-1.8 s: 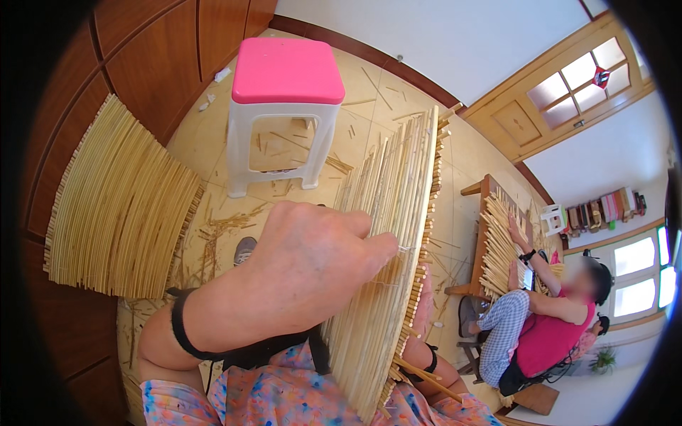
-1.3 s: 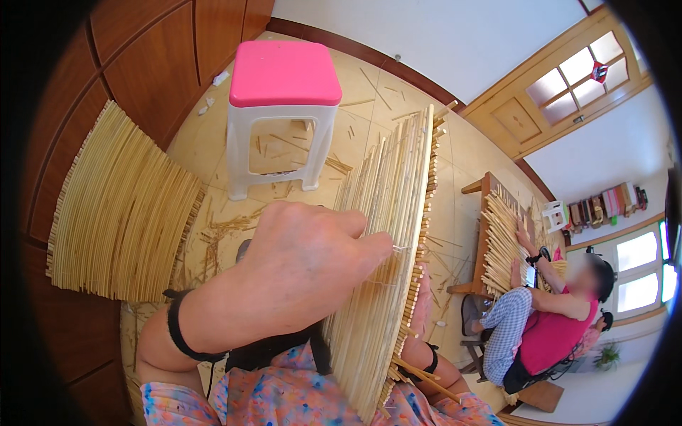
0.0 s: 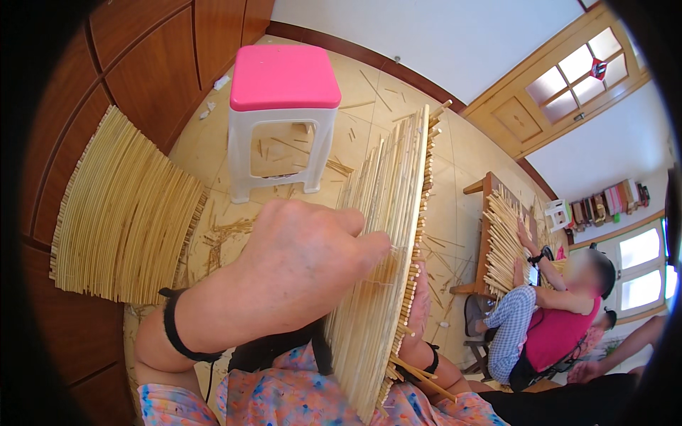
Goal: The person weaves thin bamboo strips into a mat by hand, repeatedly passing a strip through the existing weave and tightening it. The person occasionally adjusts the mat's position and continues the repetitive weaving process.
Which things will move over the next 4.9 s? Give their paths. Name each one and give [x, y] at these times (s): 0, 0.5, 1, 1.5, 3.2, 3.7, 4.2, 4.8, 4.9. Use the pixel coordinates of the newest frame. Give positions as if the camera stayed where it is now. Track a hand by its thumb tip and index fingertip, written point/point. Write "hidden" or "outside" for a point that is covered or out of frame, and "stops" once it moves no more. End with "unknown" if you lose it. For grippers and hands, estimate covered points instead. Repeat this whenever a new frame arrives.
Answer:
woven bamboo strip mat: [384, 266] [385, 266] [384, 266] [384, 266] [381, 258] [386, 235] stops
thin white binding string: [397, 248] [400, 248] [398, 248] [399, 251] [367, 245] [337, 239] [334, 243] stops
left hand: [347, 254]/[368, 242] [352, 254]/[369, 242] [347, 253]/[368, 243] [346, 257]/[368, 245] [340, 242]/[356, 235] [304, 239]/[338, 229] [309, 245]/[335, 234] stops
right hand: [436, 276]/[392, 250] [428, 271]/[385, 252] [429, 271]/[388, 254] [425, 275]/[397, 246] [392, 297]/[389, 238] [356, 298]/[380, 239] [353, 299]/[378, 238] [344, 301]/[376, 239] [344, 302]/[376, 239]

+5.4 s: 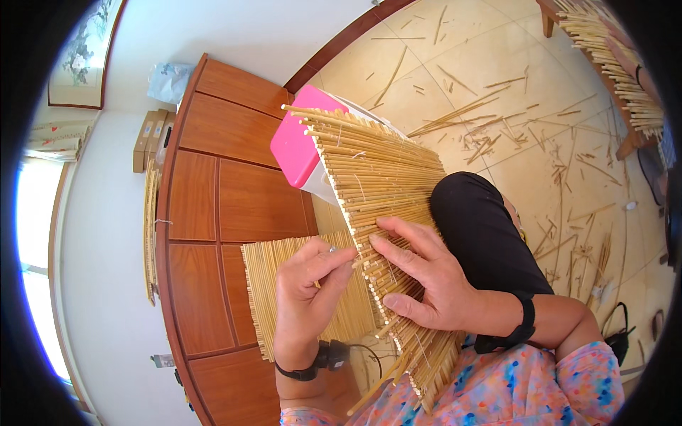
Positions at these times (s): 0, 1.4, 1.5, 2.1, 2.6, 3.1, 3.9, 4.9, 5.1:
woven bamboo strip mat: [388, 229] [399, 246] [398, 241] [400, 243] [384, 245] [412, 235] [408, 227] [405, 231] [394, 245]
thin white binding string: [358, 261] [384, 237] [386, 237] [382, 239] [373, 243] [412, 227] [409, 229] hidden hidden
left hand: [348, 265]/[354, 250] [374, 256]/[373, 242] [376, 255]/[376, 240] [377, 257]/[375, 246] [366, 260]/[364, 247] [408, 252]/[407, 233] [404, 244]/[407, 225] [389, 240]/[399, 239] [371, 239]/[380, 230]
right hand: [383, 302]/[374, 238] [419, 284]/[407, 214] [422, 282]/[409, 211] [417, 285]/[407, 216] [406, 290]/[400, 217] [439, 271]/[442, 183] [457, 272]/[456, 193] [448, 274]/[436, 199] [414, 273]/[404, 208]

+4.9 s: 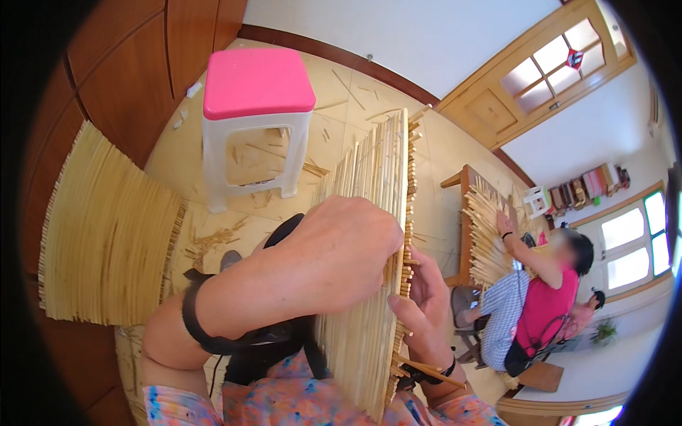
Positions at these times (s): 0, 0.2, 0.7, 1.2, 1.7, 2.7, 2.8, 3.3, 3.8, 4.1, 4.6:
woven bamboo strip mat: [370, 250] [369, 258] [364, 244] [356, 236] [353, 235] [357, 237] stops
thin white binding string: hidden hidden [346, 247] [324, 247] [305, 248] [296, 248] [297, 244] [300, 246] [300, 243] [302, 248] [302, 249]
left hand: [372, 252]/[374, 255] [357, 242]/[371, 239] [327, 245]/[345, 241] [314, 243]/[324, 240] [299, 243]/[303, 242] [287, 246]/[289, 240] [288, 244]/[291, 239] [287, 247]/[299, 235] [290, 243]/[308, 234] [285, 251]/[310, 235] [293, 250]/[303, 239]
right hand: [384, 301]/[402, 241] [367, 290]/[387, 233] [351, 288]/[358, 242] [329, 295]/[352, 243] [326, 296]/[345, 242] [333, 303]/[353, 243] stops

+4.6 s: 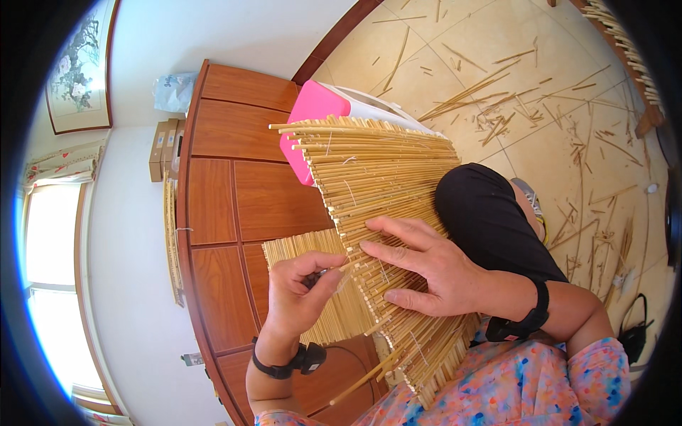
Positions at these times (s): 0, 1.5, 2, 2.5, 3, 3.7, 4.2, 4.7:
woven bamboo strip mat: [388, 224] [390, 222] [393, 223] [393, 224] [399, 224] [398, 247] [409, 206] [475, 163]
thin white binding string: [347, 266] [348, 263] [347, 263] [350, 255] [362, 233] hidden hidden hidden
left hand: [338, 272]/[343, 260] [339, 265]/[342, 254] [335, 271]/[335, 270] [337, 265]/[338, 267] [348, 243]/[344, 246] [311, 169]/[313, 170] [329, 224]/[320, 227] [506, 247]/[489, 229]
right hand: [388, 297]/[361, 245] [391, 298]/[364, 243] [394, 296]/[368, 238] [393, 294]/[367, 236] [397, 293]/[372, 232] [461, 282]/[444, 248] [438, 294]/[433, 254] [484, 203]/[484, 200]

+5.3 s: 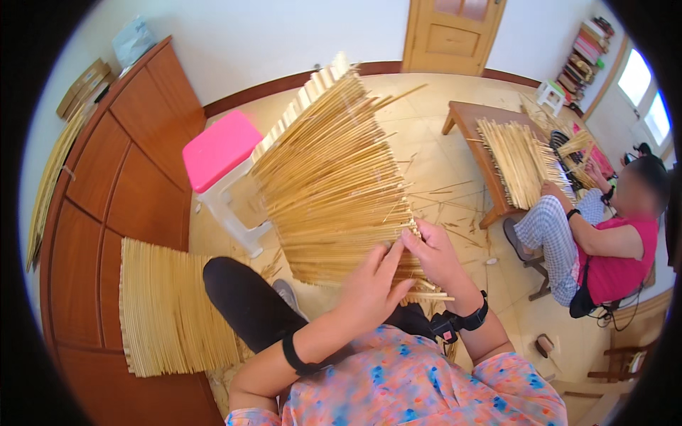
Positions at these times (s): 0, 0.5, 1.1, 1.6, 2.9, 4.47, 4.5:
woven bamboo strip mat: [332, 192] [332, 135] [289, 256] [293, 239] [299, 221] stops
left hand: [410, 283]/[401, 245] [387, 286]/[416, 250] [332, 280]/[333, 265] [345, 250]/[355, 240] [349, 246]/[352, 243] [346, 235]/[350, 229] [344, 236]/[348, 230]
right hand: [402, 233]/[395, 237] [439, 236]/[417, 214] [361, 264]/[349, 264] [363, 256]/[363, 265] [360, 233]/[357, 244] [362, 245]/[371, 253] [362, 244]/[371, 253]

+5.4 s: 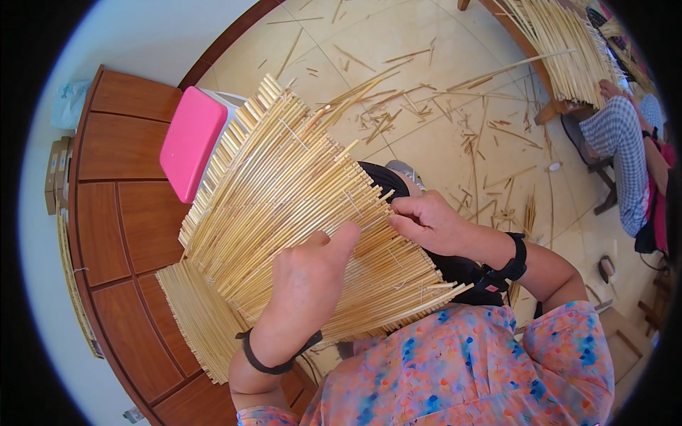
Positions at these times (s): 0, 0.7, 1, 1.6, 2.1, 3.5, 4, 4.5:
left hand: [341, 246]/[347, 237] [341, 246]/[357, 227] [341, 249]/[357, 225] [344, 245]/[355, 230] [342, 247]/[356, 230] [349, 242]/[348, 240] [339, 244]/[354, 230] [342, 245]/[341, 247]

